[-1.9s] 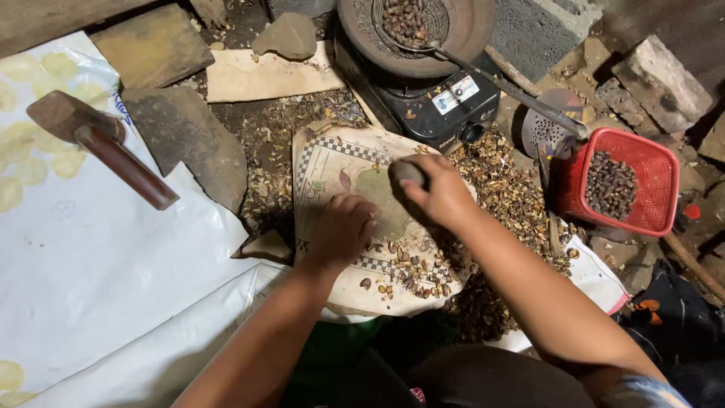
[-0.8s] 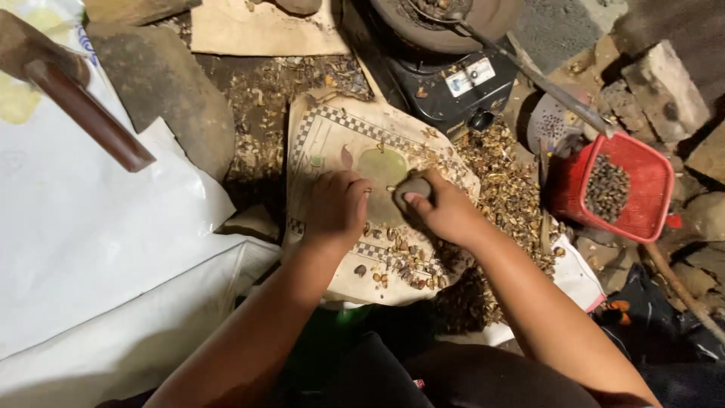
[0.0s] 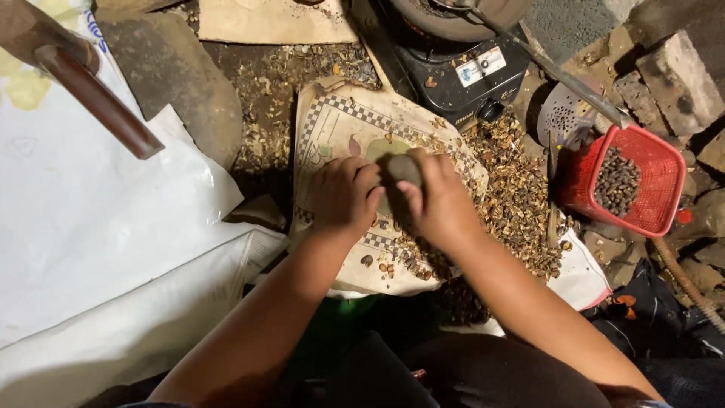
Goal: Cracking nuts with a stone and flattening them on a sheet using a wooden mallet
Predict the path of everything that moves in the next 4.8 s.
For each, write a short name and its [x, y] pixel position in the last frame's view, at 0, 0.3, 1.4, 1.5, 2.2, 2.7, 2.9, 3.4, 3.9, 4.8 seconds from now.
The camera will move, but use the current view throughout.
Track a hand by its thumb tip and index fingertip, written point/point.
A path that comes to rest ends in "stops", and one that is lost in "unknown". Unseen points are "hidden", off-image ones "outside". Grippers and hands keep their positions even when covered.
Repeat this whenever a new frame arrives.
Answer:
round grey stone: [402, 172] [398, 170] [383, 182] [397, 190] [392, 171] [394, 182] [373, 188] [385, 191] [388, 183] [392, 180]
left hand: [380, 191]/[376, 171] [368, 188]/[369, 178] [366, 191]/[362, 178] [376, 193]/[371, 181] [359, 191]/[357, 188] [373, 195]/[368, 183] [352, 197]/[346, 188] [366, 191]/[362, 182] [354, 198]/[357, 188] [345, 194]/[349, 179]
right hand: [401, 179]/[408, 147] [398, 182]/[408, 155] [387, 206]/[382, 179] [402, 210]/[402, 181] [395, 186]/[397, 161] [399, 200]/[401, 167] [379, 204]/[374, 172] [390, 213]/[387, 180] [390, 201]/[398, 173] [391, 196]/[398, 166]

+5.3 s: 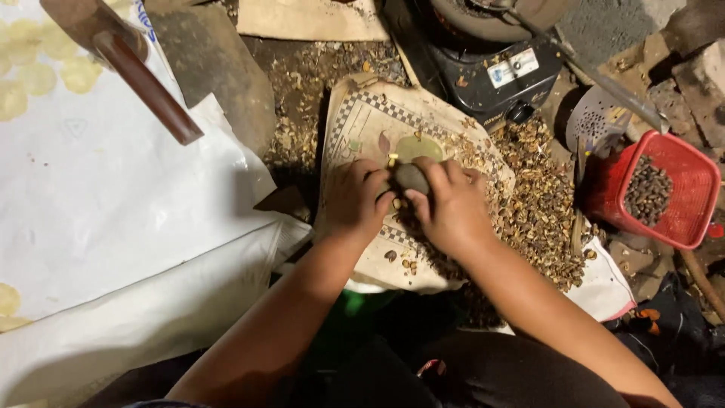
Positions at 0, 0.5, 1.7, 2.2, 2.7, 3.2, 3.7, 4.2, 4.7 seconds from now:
round grey stone: [410, 179] [402, 179] [409, 175] [398, 171] [381, 179] [403, 177] [465, 174] stops
left hand: [393, 196]/[388, 174] [381, 188]/[376, 182] [384, 190]/[387, 161] [364, 180]/[366, 166] [366, 195]/[363, 163] [369, 200]/[372, 166] [385, 225]/[398, 217] [399, 231]/[405, 226] [400, 231]/[391, 230]
right hand: [412, 193]/[417, 159] [404, 199]/[409, 171] [410, 193]/[415, 161] [400, 190]/[404, 162] [386, 197]/[384, 165] [406, 194]/[408, 166] [429, 218]/[427, 217] [432, 218]/[443, 212] [421, 213]/[423, 211]

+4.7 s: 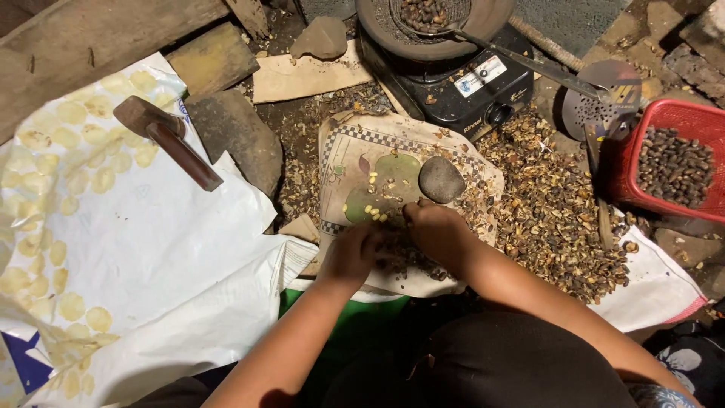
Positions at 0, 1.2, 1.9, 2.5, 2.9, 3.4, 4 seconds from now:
left hand: [378, 238]/[375, 239] [373, 235]/[375, 225] [346, 224]/[349, 217] [381, 237]/[389, 229] [384, 238]/[380, 237] [343, 210]/[345, 205] [340, 199]/[346, 207]
right hand: [415, 222]/[415, 220] [426, 214]/[428, 213] [392, 153]/[388, 150] [414, 227]/[411, 218] [391, 216]/[389, 215] [385, 203]/[386, 200] [375, 217]/[370, 222]

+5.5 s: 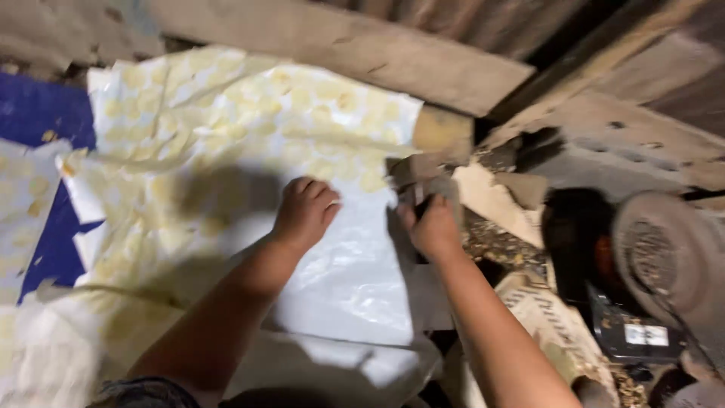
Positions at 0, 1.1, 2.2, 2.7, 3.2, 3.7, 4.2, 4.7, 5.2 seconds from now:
brown wooden mallet: [419, 187] [470, 163] [360, 201] [349, 189] [358, 165] [377, 143] [330, 202] [321, 195] [351, 74]
left hand: [338, 210]/[338, 201] [343, 202]/[340, 191] [311, 194]/[309, 192] [299, 197]/[301, 193] [296, 196]/[296, 190] [307, 203]/[304, 201] [293, 195]/[284, 194] [270, 200]/[267, 194] [285, 184]/[276, 185]
right hand: [406, 211]/[432, 202] [444, 200]/[441, 209] [353, 215]/[375, 216] [339, 206]/[360, 210] [345, 191]/[346, 216] [357, 174]/[365, 183] [319, 220]/[345, 218] [313, 212]/[337, 210] [316, 117]/[336, 120]

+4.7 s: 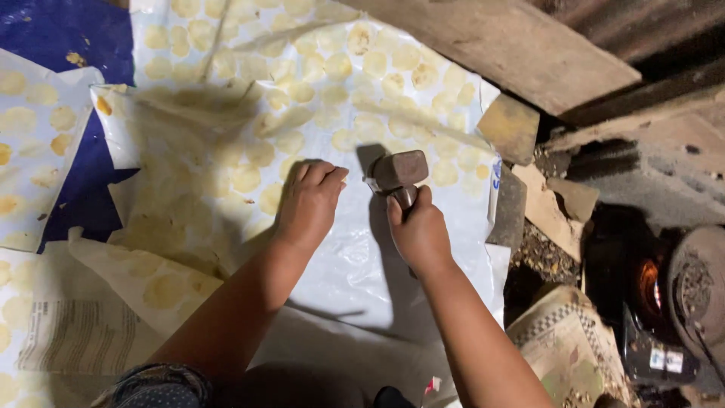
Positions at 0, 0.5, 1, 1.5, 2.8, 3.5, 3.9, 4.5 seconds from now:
brown wooden mallet: [401, 179] [589, 71] [394, 145] [372, 163] [384, 204] [380, 204] [385, 185] [461, 60]
left hand: [347, 178]/[345, 170] [361, 161]/[349, 159] [312, 178]/[323, 168] [326, 183]/[320, 157] [297, 190]/[300, 183] [328, 192]/[325, 172] [291, 193]/[283, 187] [312, 149]/[305, 144]
right hand: [392, 198]/[414, 198] [534, 121]/[544, 125] [389, 167]/[401, 178] [367, 193]/[390, 189] [374, 228]/[397, 230] [376, 232]/[395, 229] [379, 219]/[403, 214] [395, 112]/[406, 128]

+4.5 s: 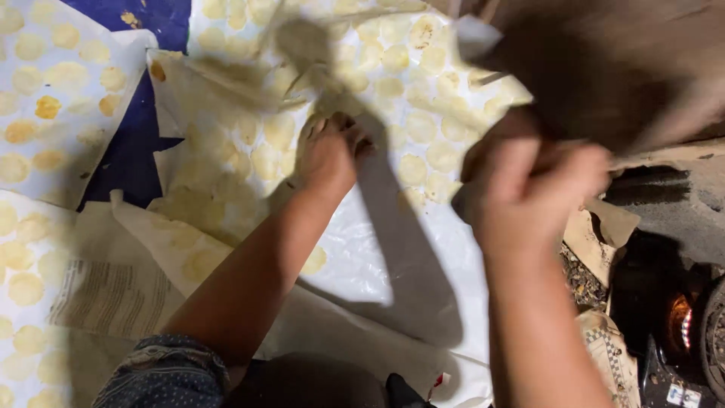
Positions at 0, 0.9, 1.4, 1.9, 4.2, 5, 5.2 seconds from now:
brown wooden mallet: [589, 79] [451, 104] [454, 125] [385, 141] [466, 229] stops
left hand: [367, 144]/[360, 139] [340, 156]/[341, 139] [359, 153]/[354, 129] [336, 164]/[339, 143] unknown
right hand: [499, 124]/[503, 141] [428, 141]/[438, 160] [445, 153]/[450, 164] [381, 177]/[405, 175] outside [713, 306]/[710, 308] [716, 307]/[706, 311]

